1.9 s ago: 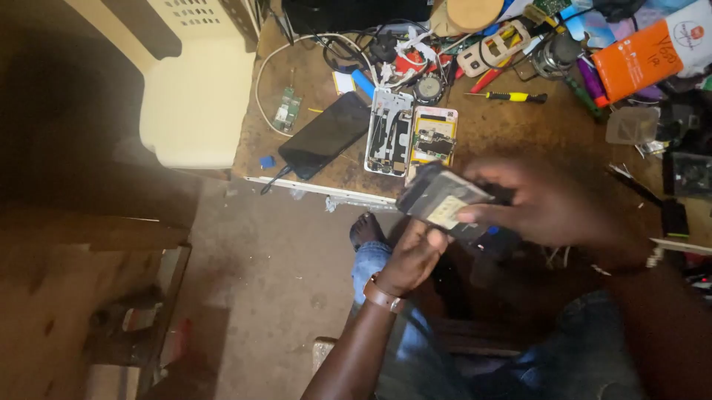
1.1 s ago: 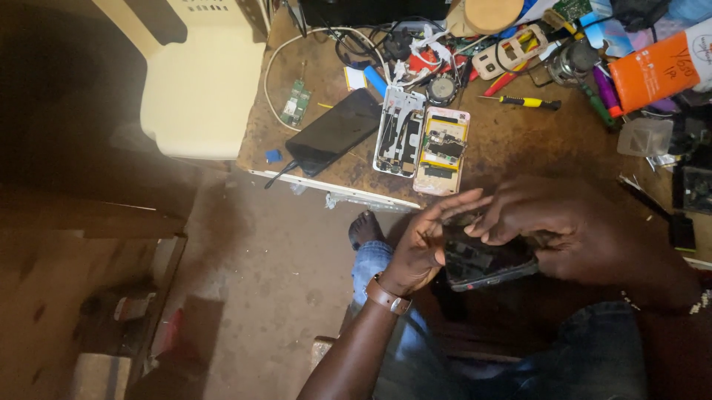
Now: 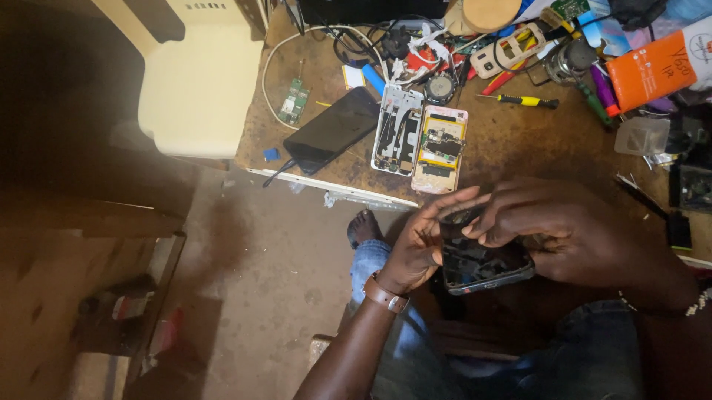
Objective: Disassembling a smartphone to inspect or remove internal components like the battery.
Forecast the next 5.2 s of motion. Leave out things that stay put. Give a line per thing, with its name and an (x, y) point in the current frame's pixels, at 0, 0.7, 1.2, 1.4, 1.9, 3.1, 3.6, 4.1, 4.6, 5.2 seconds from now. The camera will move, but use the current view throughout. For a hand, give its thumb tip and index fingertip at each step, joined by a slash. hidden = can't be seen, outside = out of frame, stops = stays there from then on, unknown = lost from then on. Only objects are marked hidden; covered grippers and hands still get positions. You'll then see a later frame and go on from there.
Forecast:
black smartphone with exposed battery: (484, 249) (478, 244) (461, 208) (445, 207) (437, 213) (440, 214) (442, 214) (443, 212) (444, 214) (434, 214)
left hand: (440, 256)/(467, 193) (434, 247)/(456, 174) (442, 215)/(420, 223) (445, 216)/(436, 173) (459, 239)/(417, 171) (466, 239)/(414, 167) (464, 235)/(417, 169) (464, 234)/(422, 169) (464, 237)/(422, 167) (452, 228)/(421, 164)
right hand: (515, 254)/(492, 253) (485, 242)/(475, 241) (509, 185)/(486, 164) (483, 193)/(472, 189) (448, 207)/(451, 217) (446, 210)/(451, 214) (451, 207)/(448, 208) (448, 206)/(455, 215) (450, 209)/(452, 215) (444, 210)/(439, 202)

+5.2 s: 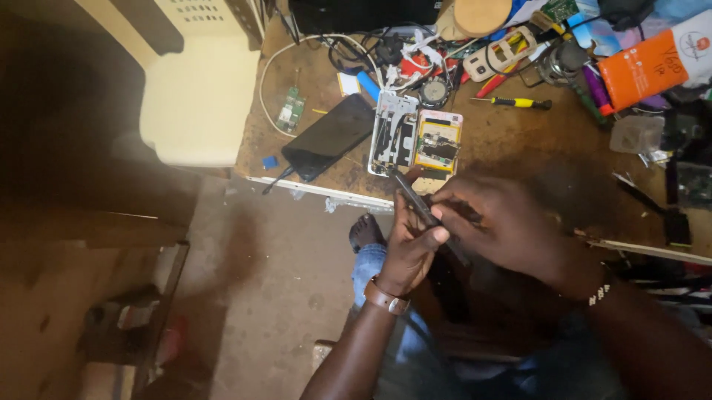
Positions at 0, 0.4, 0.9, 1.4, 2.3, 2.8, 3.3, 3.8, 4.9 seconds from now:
black smartphone with exposed battery: (429, 217) (416, 219) (413, 209) (428, 220) (428, 229) (403, 225) (424, 234) (510, 236) (515, 274)
black charging cable: hidden hidden hidden hidden hidden hidden hidden outside (622, 186)
left hand: (447, 230)/(416, 167) (428, 223)/(413, 169) (368, 221)/(381, 211) (424, 219)/(433, 176) (428, 235)/(434, 180) (402, 233)/(405, 184) (427, 243)/(432, 189) (509, 226)/(525, 202) (513, 273)/(530, 225)
right hand: (438, 213)/(434, 204) (437, 224)/(426, 213) (497, 205)/(485, 192) (619, 315)/(608, 304) outside/(627, 396) outside outside (634, 394)/(614, 360) (634, 219)/(638, 214)

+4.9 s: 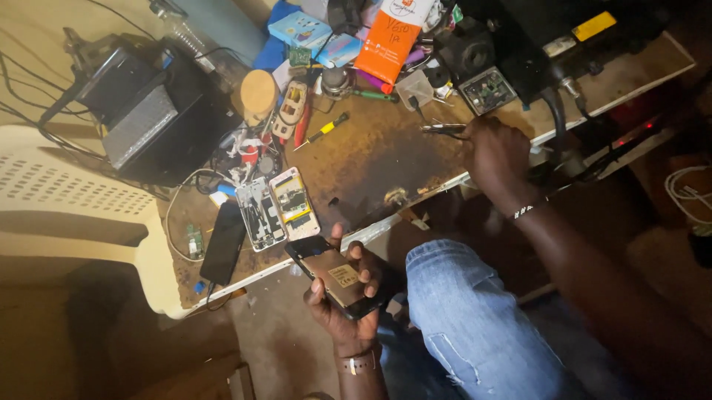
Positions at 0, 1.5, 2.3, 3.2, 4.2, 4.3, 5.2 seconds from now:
black smartphone with exposed battery: (336, 277) (347, 183) (358, 172) (373, 169) (427, 164) (425, 165) (433, 161)
black charging cable: (443, 129) (416, 196) (421, 199) (430, 198) (477, 197) (478, 200) (483, 192)
left hand: (320, 282)/(337, 230) (327, 169)/(345, 164) (356, 152)/(360, 154) (389, 152)/(362, 154) (400, 166)/(373, 163) (393, 169)/(374, 165) (437, 195)/(375, 139)
right hand: (472, 145)/(472, 139) (419, 199)/(405, 191) (409, 203)/(413, 192) (422, 201)/(424, 195) (466, 174)/(463, 174) (465, 174)/(463, 176) (480, 168)/(483, 157)

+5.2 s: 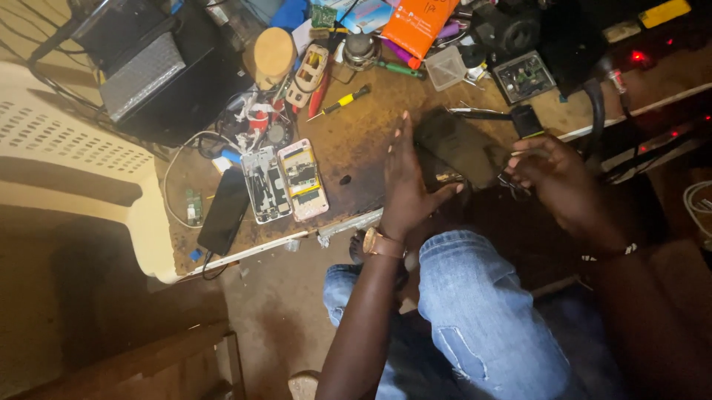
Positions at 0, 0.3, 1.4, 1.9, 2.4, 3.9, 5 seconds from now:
dark phone case with blue trim: hidden hidden hidden hidden hidden outside (410, 111)
left hand: (463, 185)/(405, 118) (464, 184)/(405, 118) (419, 196)/(383, 150) (383, 258)/(376, 232) (326, 239)/(326, 227) outside (266, 250)/(345, 224)
right hand: (511, 160)/(515, 150) (514, 179)/(523, 160) (518, 234)/(518, 213) (484, 396)/outside (237, 390)/(240, 380) unknown

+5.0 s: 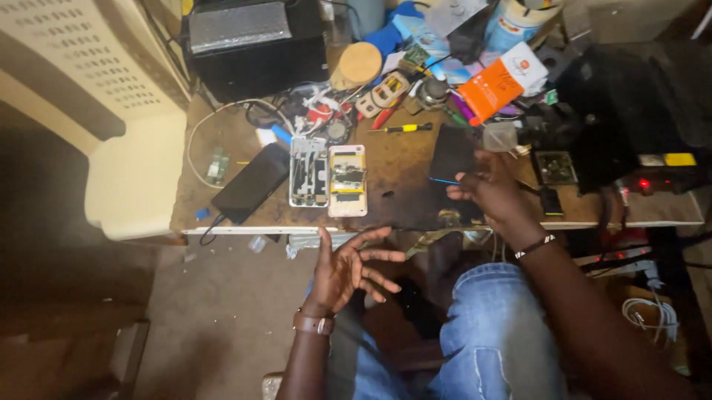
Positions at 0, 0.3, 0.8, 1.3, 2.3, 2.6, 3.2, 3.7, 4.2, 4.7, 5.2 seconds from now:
dark phone case with blue trim: (455, 158) (431, 159) stops
left hand: (315, 229)/(391, 231) (304, 220)/(381, 218) (283, 222)/(306, 232) (313, 218)/(322, 214) (324, 239)/(324, 242) (324, 238)/(325, 243) (314, 231)/(318, 229) (321, 245)/(317, 247) stops
right hand: (459, 174)/(476, 154) (440, 183)/(443, 162) (299, 308)/(289, 293) (310, 299)/(302, 257) (306, 257)/(307, 253) (317, 249)/(318, 252) (331, 242)/(334, 245) (305, 253)/(310, 257) (333, 237)/(343, 245) (331, 247)/(331, 251) (327, 257)/(315, 259)

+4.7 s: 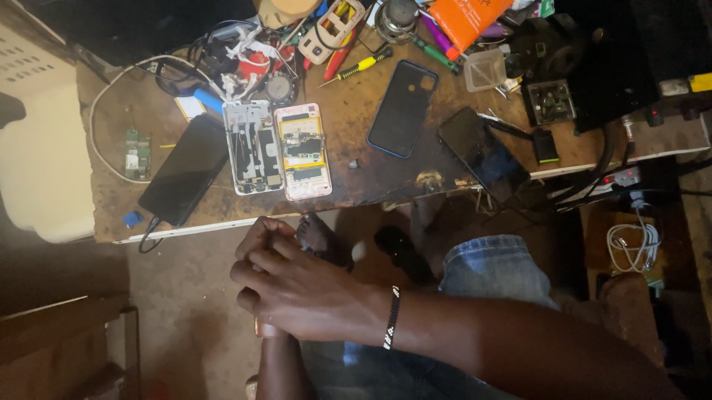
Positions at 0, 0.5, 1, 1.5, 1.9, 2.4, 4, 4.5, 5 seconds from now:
black smartphone with exposed battery: (484, 156) (484, 156) (484, 156) (484, 156) (479, 152) (495, 140) (191, 248) (179, 248) (174, 243)
left hand: (282, 257)/(280, 248) (284, 252)/(281, 243) (270, 238)/(284, 235) (361, 252)/(367, 245) (440, 193)/(438, 161) (519, 125)/(511, 115) (165, 288)/(158, 214) (141, 279)/(137, 202) (138, 275)/(136, 201)
right hand: (292, 247)/(294, 251) (288, 263)/(274, 268) (358, 190)/(346, 176) (482, 201)/(509, 152) (478, 189)/(496, 165) (485, 202)/(540, 145) (473, 151)/(484, 142) (199, 74)/(185, 52) (198, 70)/(190, 64)

